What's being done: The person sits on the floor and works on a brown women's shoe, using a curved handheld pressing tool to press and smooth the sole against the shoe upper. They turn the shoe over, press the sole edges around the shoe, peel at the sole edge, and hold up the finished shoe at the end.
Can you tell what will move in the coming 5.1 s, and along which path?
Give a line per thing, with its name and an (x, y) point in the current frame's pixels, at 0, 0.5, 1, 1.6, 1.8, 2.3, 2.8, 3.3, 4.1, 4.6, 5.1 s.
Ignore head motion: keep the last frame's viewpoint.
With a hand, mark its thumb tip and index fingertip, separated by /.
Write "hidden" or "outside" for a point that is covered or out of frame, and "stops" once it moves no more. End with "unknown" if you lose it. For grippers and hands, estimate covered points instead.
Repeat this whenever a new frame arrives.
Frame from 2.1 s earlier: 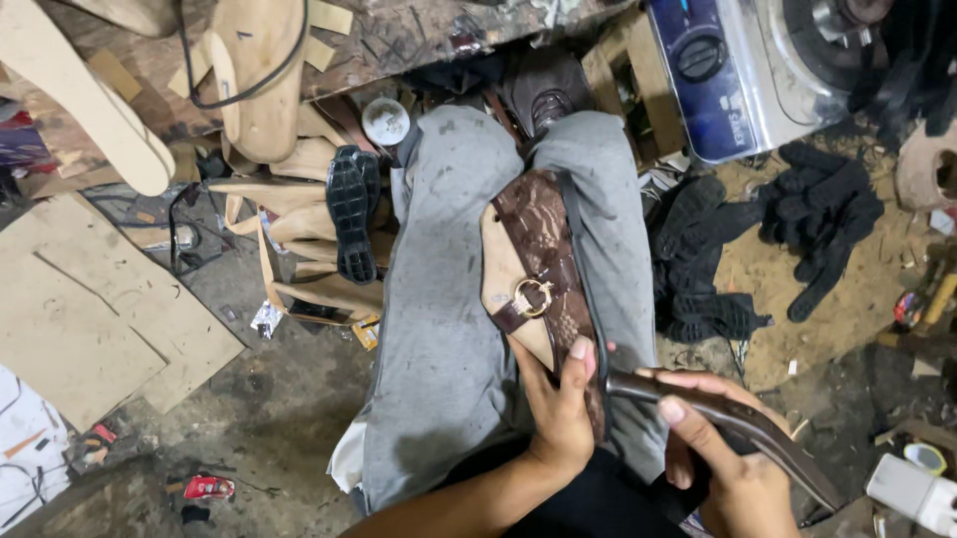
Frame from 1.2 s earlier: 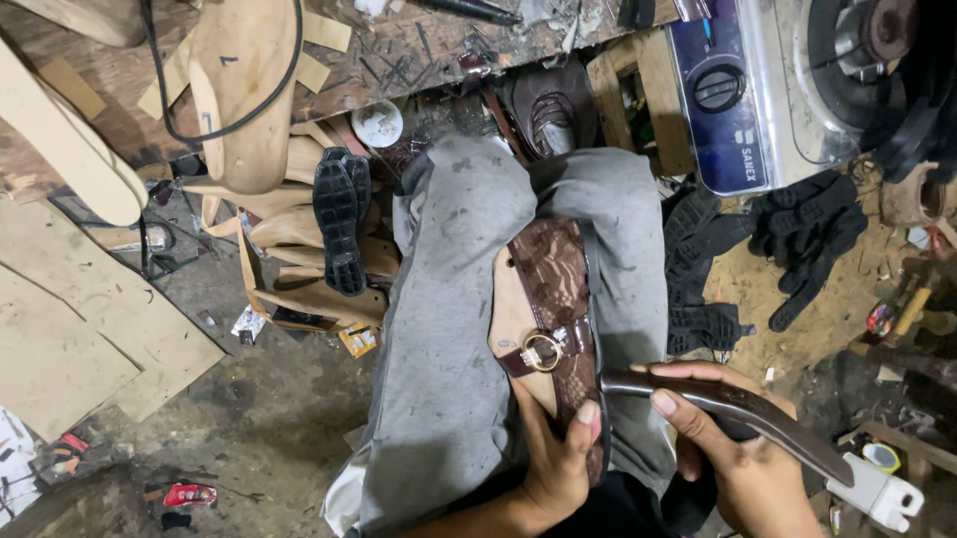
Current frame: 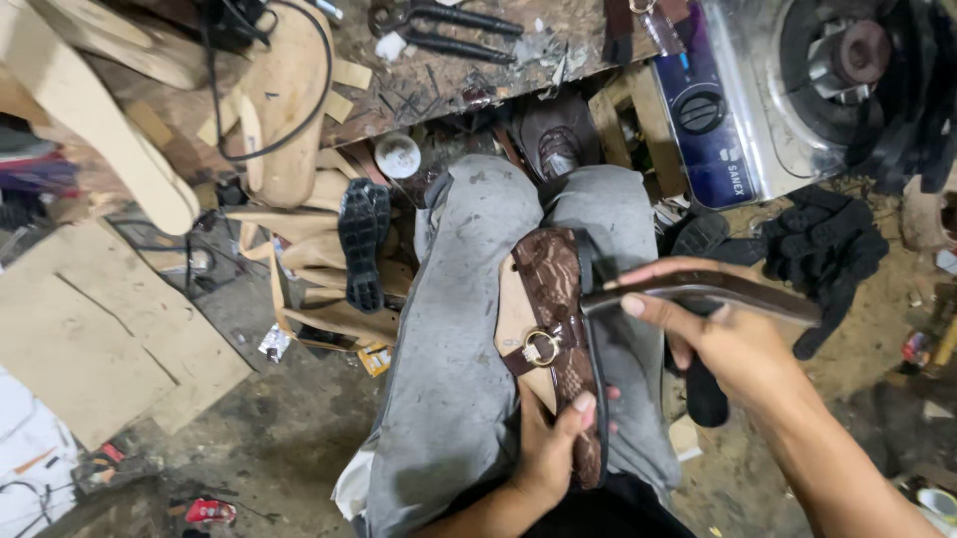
brown patterned women's shoe with buckle: (553, 344) (547, 396) (555, 387) (565, 367) (567, 366) (566, 357) (565, 351) (559, 385) (615, 387) (589, 383) (578, 374)
curved metal hammer-like pressing tool with black handle: (703, 287) (691, 395) (689, 386) (698, 374) (704, 375) (711, 364) (720, 325) (715, 336) (810, 440) (752, 430) (765, 373)
left hand: (587, 399)/(558, 347) (543, 310)/(556, 275) (574, 299)/(573, 288) (588, 300)/(582, 286) (585, 299)/(583, 288) (587, 294)/(584, 286) (587, 298)/(583, 286) (566, 282)/(579, 291) (628, 383)/(621, 374) (610, 401)/(601, 391) (592, 416)/(591, 411)
right hand: (636, 312)/(629, 292) (683, 401)/(650, 372) (658, 380)/(641, 361) (667, 381)/(656, 363) (668, 379)/(651, 365) (678, 364)/(667, 349) (672, 328)/(659, 315) (692, 335)/(659, 312) (720, 430)/(712, 400) (720, 412)/(703, 373) (703, 402)/(687, 369)

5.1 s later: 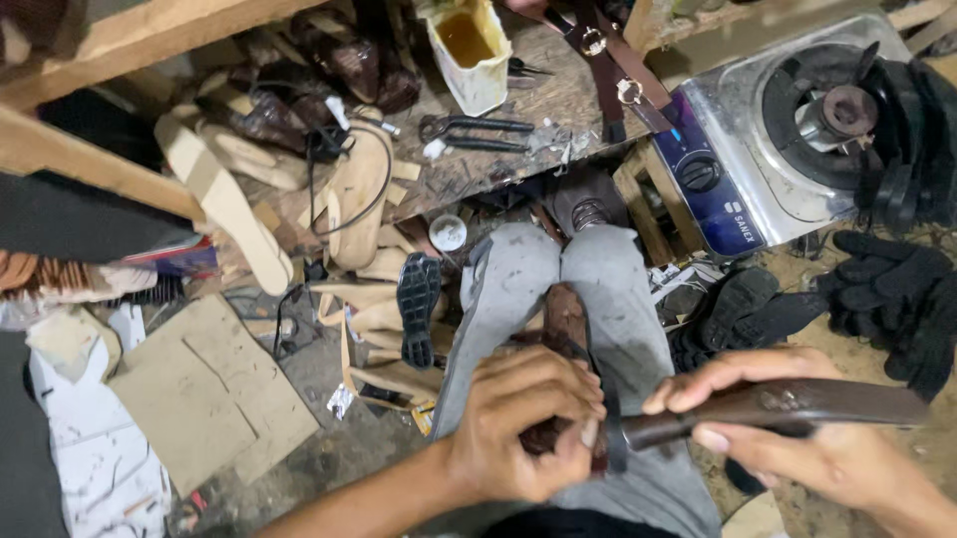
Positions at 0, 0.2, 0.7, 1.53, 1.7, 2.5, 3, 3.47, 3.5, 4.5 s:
brown patterned women's shoe with buckle: (571, 389) (548, 402) (569, 401) (581, 400) (584, 404) (579, 433) (586, 416) (585, 413) (583, 412) (598, 426)
curved metal hammer-like pressing tool with black handle: (775, 403) (740, 440) (745, 516) (730, 483) (727, 469) (713, 485) (700, 427) (704, 427) (702, 425) (696, 348)
left hand: (587, 427)/(583, 420) (518, 393)/(482, 330) (570, 429)/(565, 408) (586, 447)/(573, 427) (589, 450)/(578, 431) (577, 477)/(570, 453) (589, 466)/(573, 430) (584, 460)/(573, 422) (582, 460)/(571, 421) (594, 471)/(587, 445)
right hand: (717, 435)/(700, 404) (712, 459)/(683, 432) (709, 518)/(682, 497) (675, 476)/(672, 467) (668, 463)/(665, 456) (678, 473)/(659, 456) (631, 434)/(623, 417) (657, 415)/(654, 407) (655, 415)/(654, 407) (634, 351)/(635, 334)

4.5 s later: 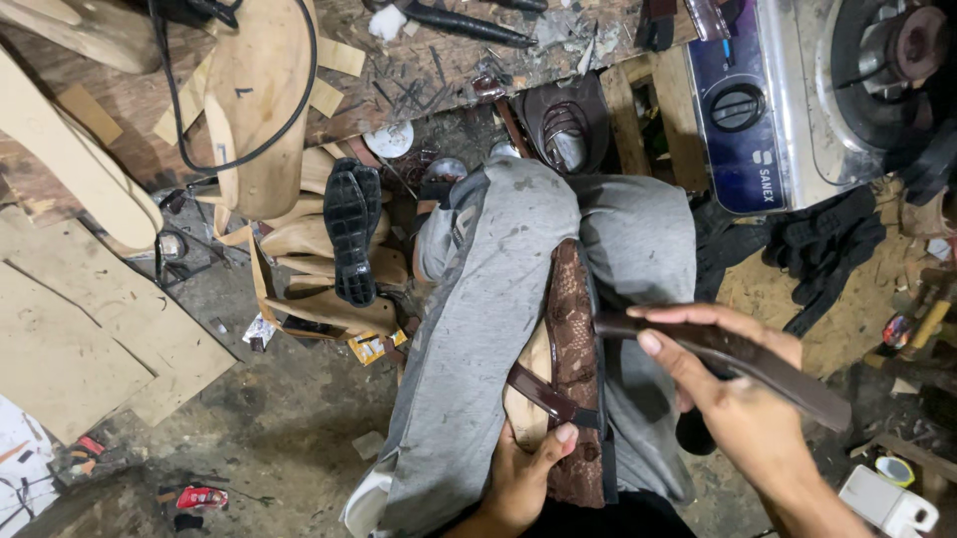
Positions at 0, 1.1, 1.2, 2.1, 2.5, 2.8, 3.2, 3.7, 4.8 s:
brown patterned women's shoe with buckle: (568, 381) (549, 377) (564, 373) (568, 227) (575, 230) (576, 225) (559, 216) (561, 216) (567, 219)
curved metal hammer-like pressing tool with black handle: (725, 348) (820, 478) (798, 464) outside outside (755, 518) (776, 382) outside hidden
left hand: (565, 432)/(553, 396) (544, 421)/(531, 366) (521, 414)/(521, 356) (466, 173)/(457, 163) (481, 166)/(470, 159) (474, 165)/(464, 161) (448, 162)/(443, 160) (449, 160)/(442, 156) (392, 141)/(469, 143)
right hand: (649, 341)/(649, 317) (669, 333)/(671, 324) (686, 365)/(690, 346) (788, 479)/(750, 416) (624, 372)/(625, 344) (582, 360)/(592, 335) (639, 332)/(639, 315) (724, 328)/(708, 321) (680, 354)/(678, 327)

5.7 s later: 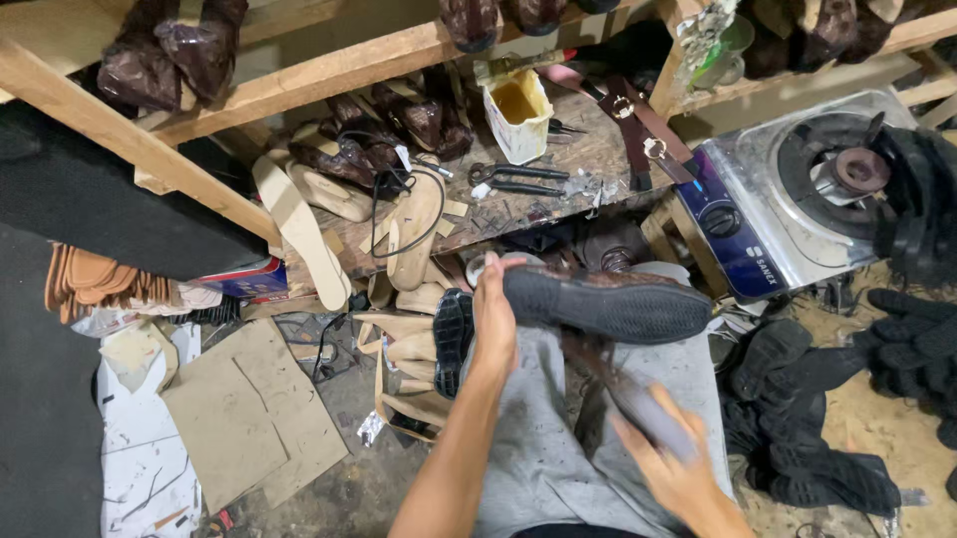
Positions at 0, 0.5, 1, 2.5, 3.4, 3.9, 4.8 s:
brown patterned women's shoe with buckle: (601, 302) (607, 332) (577, 317) (596, 331) (586, 331) stops
curved metal hammer-like pressing tool with black handle: (636, 403) outside stops
left hand: (485, 261)/(523, 268) (482, 288)/(533, 288) (613, 388)/(550, 265) (586, 347)/(597, 333) (584, 350)/(594, 333) (585, 354)/(592, 334) (587, 358)/(585, 340)
right hand: (627, 429)/(633, 411) (679, 413)/(722, 359) (606, 367)/(614, 289) (669, 409)/(663, 380) (649, 393)/(651, 387) (646, 394)/(649, 376) (641, 381)/(664, 349)

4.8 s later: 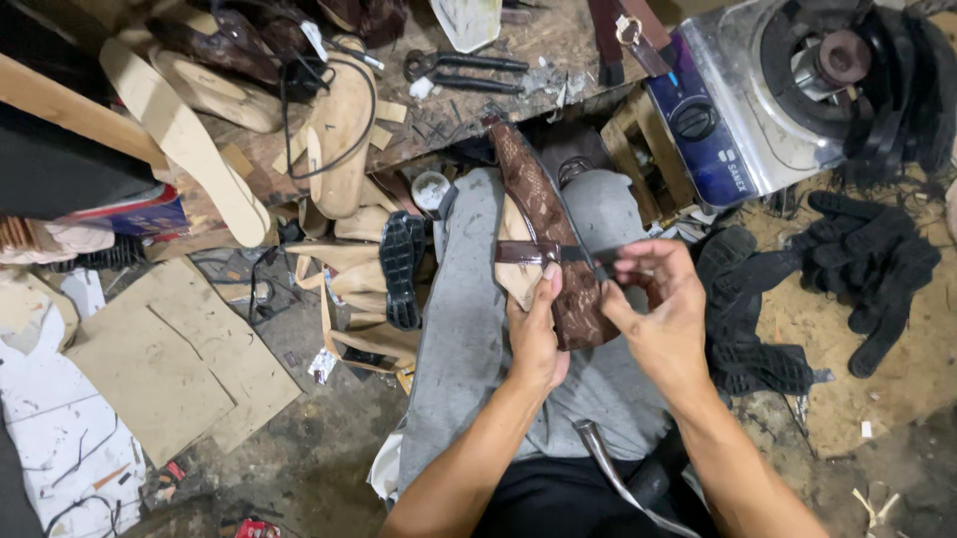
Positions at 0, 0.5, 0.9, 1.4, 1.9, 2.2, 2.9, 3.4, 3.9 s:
brown patterned women's shoe with buckle: (547, 248) (549, 246) (545, 244) (547, 237) (474, 226) (477, 230) (469, 237) (475, 241) (483, 243)
left hand: (549, 276)/(545, 256) (548, 274)/(550, 256) (554, 276)/(546, 252) (545, 272)/(544, 251) (480, 266)/(469, 243) (482, 266)/(467, 237) (472, 270)/(469, 245) (483, 280)/(471, 260) (501, 291)/(483, 269)
right hand: (609, 297)/(635, 262) (609, 307)/(638, 260) (610, 304)/(637, 249) (643, 227)/(660, 199) (602, 279)/(603, 257) (580, 289)/(571, 268) (574, 305)/(572, 281) (549, 308)/(546, 284) (541, 299)/(542, 261)

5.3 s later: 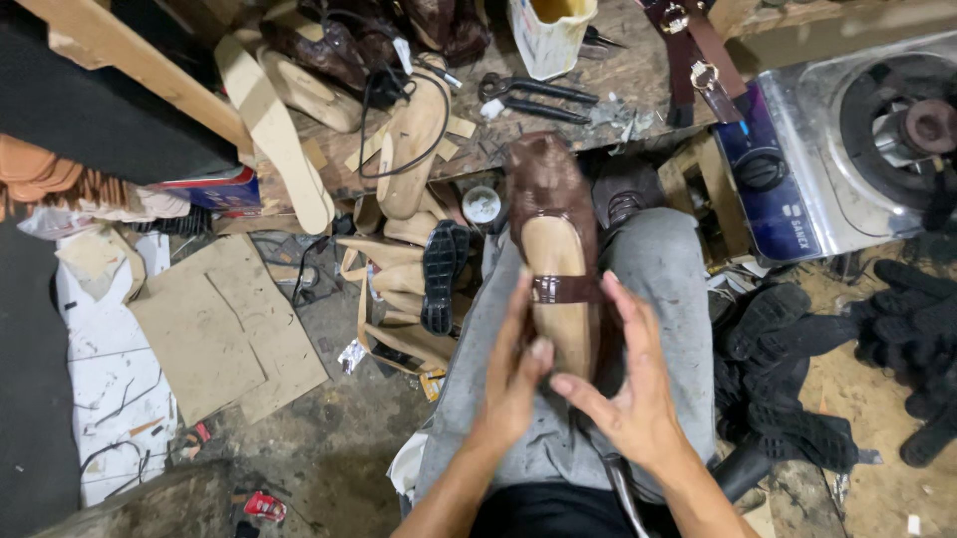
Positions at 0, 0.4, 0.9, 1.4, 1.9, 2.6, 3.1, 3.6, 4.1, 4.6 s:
brown patterned women's shoe with buckle: (559, 262) (615, 276) (614, 282) (593, 337) (603, 381) (543, 382) (545, 385) (542, 391) (540, 386) (549, 412)
left hand: (538, 345)/(517, 281) (532, 340)/(527, 283) (549, 339)/(546, 290) (523, 314)/(560, 307) (573, 383)/(582, 311) (554, 291)/(568, 302) (552, 291)/(562, 308) (544, 288)/(557, 308) (541, 286)/(559, 311) (547, 333)/(577, 313)
right hand: (565, 375)/(610, 291) (656, 302)/(616, 294) (659, 300)/(622, 288) (657, 376)/(625, 324) (668, 328)/(666, 309) (570, 346)/(570, 329) (562, 345)/(593, 305) (559, 334)/(588, 289) (554, 339)/(581, 294) (571, 372)/(606, 312)

